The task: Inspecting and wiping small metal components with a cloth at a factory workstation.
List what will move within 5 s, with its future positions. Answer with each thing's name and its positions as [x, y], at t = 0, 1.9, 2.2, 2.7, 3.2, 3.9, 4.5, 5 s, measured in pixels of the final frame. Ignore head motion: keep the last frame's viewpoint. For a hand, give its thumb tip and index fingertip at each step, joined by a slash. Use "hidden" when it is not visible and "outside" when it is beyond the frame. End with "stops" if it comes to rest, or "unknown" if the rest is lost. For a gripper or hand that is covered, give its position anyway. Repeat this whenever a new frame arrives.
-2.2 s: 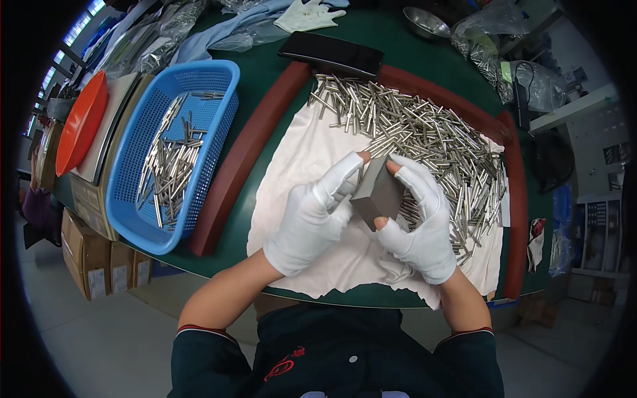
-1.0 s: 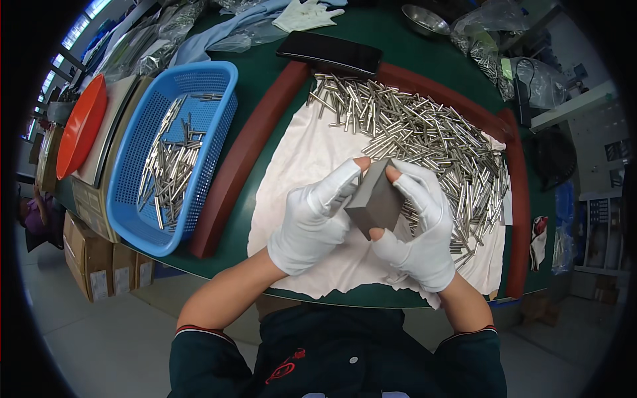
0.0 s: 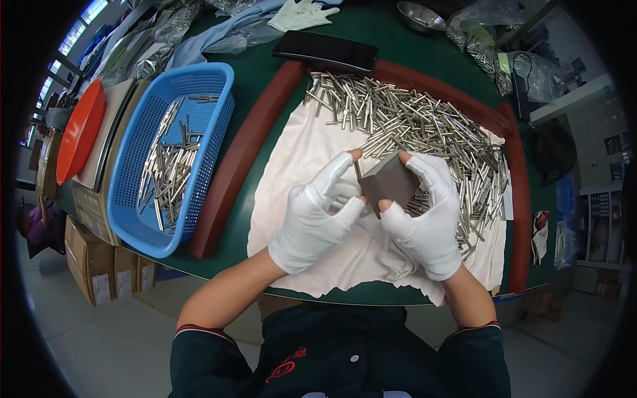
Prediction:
gray sanding block: [388, 182] [391, 187] [390, 188] [394, 187] [399, 183] [394, 186] [396, 185] [404, 179]
left hand: [356, 206]/[357, 154] [356, 205]/[368, 157] [355, 205]/[370, 158] [356, 205]/[369, 159] [362, 203]/[357, 153] [360, 206]/[366, 157] [357, 203]/[364, 154] [361, 198]/[356, 148]
right hand: [376, 211]/[398, 161] [386, 204]/[396, 167] [386, 208]/[397, 167] [386, 206]/[398, 166] [396, 196]/[408, 158] [386, 204]/[399, 164] [390, 202]/[402, 164] [398, 194]/[413, 157]

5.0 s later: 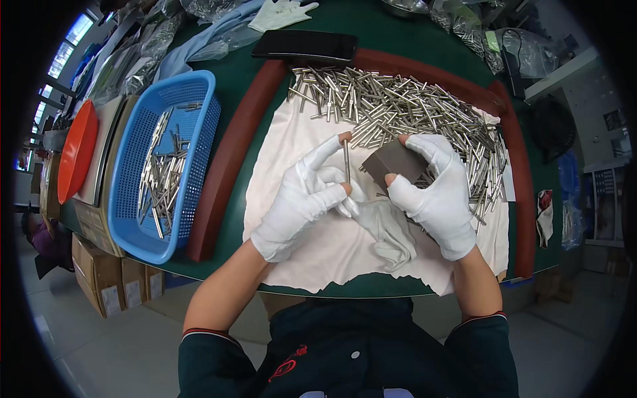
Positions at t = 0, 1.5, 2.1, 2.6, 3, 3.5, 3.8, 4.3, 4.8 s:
gray sanding block: [393, 165] [370, 252] [370, 248] [390, 228] [385, 179] [369, 178] [367, 181] [367, 182] [370, 175]
small shiny metal rod: [346, 162] [332, 157] [336, 181] [316, 162] [322, 159] [340, 164] [348, 165] stops
left hand: [349, 188]/[342, 138] [314, 152]/[320, 148] [323, 156]/[329, 159] [309, 144]/[318, 150] [333, 175]/[321, 136] [336, 185]/[339, 141] [331, 198]/[348, 143] [337, 195]/[345, 134] [340, 198]/[348, 138]
right hand: [387, 180]/[401, 142] [380, 278]/[347, 185] [379, 266]/[351, 197] [410, 237]/[362, 174] [386, 195]/[397, 130] [370, 207]/[380, 141] [371, 210]/[376, 144] [370, 212]/[373, 148] [368, 206]/[377, 150]

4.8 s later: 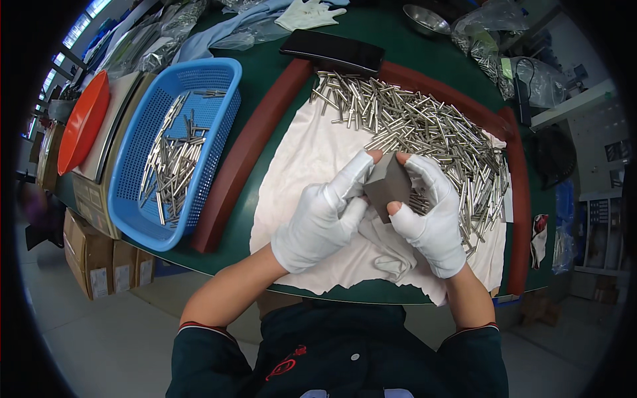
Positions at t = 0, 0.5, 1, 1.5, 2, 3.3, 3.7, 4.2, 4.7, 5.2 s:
gray sanding block: [387, 186] [389, 189] [390, 196] [398, 190] [404, 187] [397, 191] [393, 194] [391, 191] [396, 188] [398, 188]
right hand: [382, 215]/[395, 163] [386, 213]/[397, 165] [390, 215]/[397, 170] [394, 211]/[398, 170] [401, 200]/[408, 164] [393, 207]/[397, 172] [393, 204]/[401, 170] stops

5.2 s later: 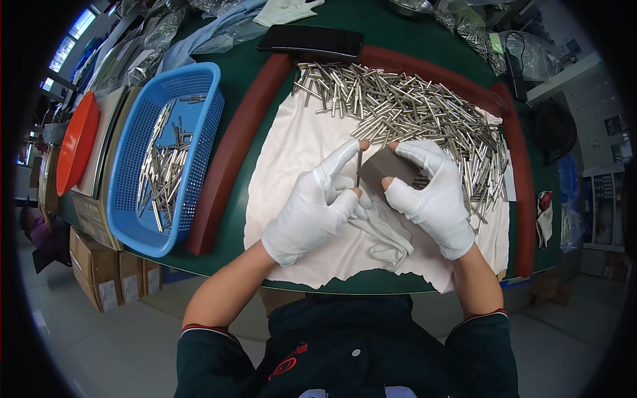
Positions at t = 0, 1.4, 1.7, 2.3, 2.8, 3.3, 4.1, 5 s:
gray sanding block: [388, 172] [388, 210] [403, 167] [425, 147] stops
small shiny metal rod: [358, 169] [344, 153] [339, 148] [345, 155] hidden hidden hidden [232, 169]
white wiping cloth: [385, 235] [385, 235] [385, 235] [379, 217] [376, 214] [390, 250] [376, 219] [391, 242]
left hand: [351, 194]/[360, 143] [350, 177]/[343, 130] [348, 174]/[338, 127] [343, 184]/[346, 133] [365, 217]/[389, 172] [363, 246]/[398, 207] [358, 216]/[381, 168] [249, 198]/[214, 123]
right hand: [384, 185]/[393, 151] [385, 235]/[390, 200] [401, 191]/[407, 144] [384, 222]/[378, 211] [363, 203]/[362, 192] [378, 223]/[368, 212] [369, 208]/[371, 208] [399, 228]/[407, 208]

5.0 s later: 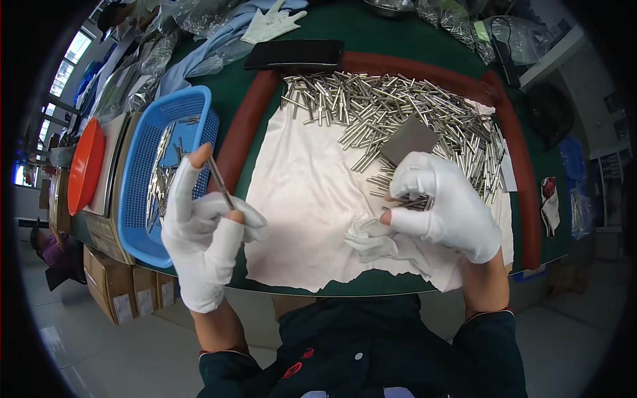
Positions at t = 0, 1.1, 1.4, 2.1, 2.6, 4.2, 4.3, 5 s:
gray sanding block: [409, 143] [437, 102] [444, 110] [396, 138] [369, 169] [374, 174] [376, 171] [392, 159]
white wiping cloth: [382, 242] [362, 239] stops
small shiny metal rod: hidden hidden hidden [327, 144] [347, 155] [352, 165] stops
left hand: [237, 209]/[203, 144] [363, 162]/[352, 159] [369, 162]/[363, 160] [332, 165]/[325, 129] [340, 184]/[339, 136] [342, 193]/[351, 145] [343, 194]/[350, 146] [353, 190]/[343, 143]
right hand: [388, 228]/[394, 207] [420, 125]/[467, 85] [430, 131]/[467, 90] [387, 166]/[421, 107] [370, 200]/[380, 143] [374, 202]/[380, 151] [375, 196]/[384, 148] [384, 175]/[397, 140]

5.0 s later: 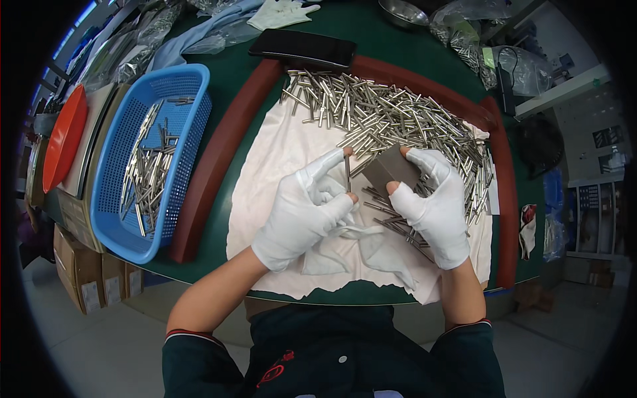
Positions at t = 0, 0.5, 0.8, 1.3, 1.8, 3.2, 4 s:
gray sanding block: [391, 173] [370, 186] [377, 179] [388, 227] [375, 238] [375, 179] [373, 181]
small shiny metal rod: [348, 174] [348, 172] [349, 174] [357, 186] [351, 172] [342, 166] hidden
left hand: [349, 200]/[344, 150] [348, 203]/[346, 155] [344, 200]/[344, 150] [343, 210]/[351, 158] [331, 169]/[331, 162] [334, 197]/[337, 140] [332, 196]/[350, 150]
right hand: [383, 189]/[397, 154] [367, 208]/[379, 167] [372, 200]/[388, 161] [395, 250]/[374, 162] [388, 254]/[369, 175] [364, 211]/[408, 134] [364, 211]/[384, 150]

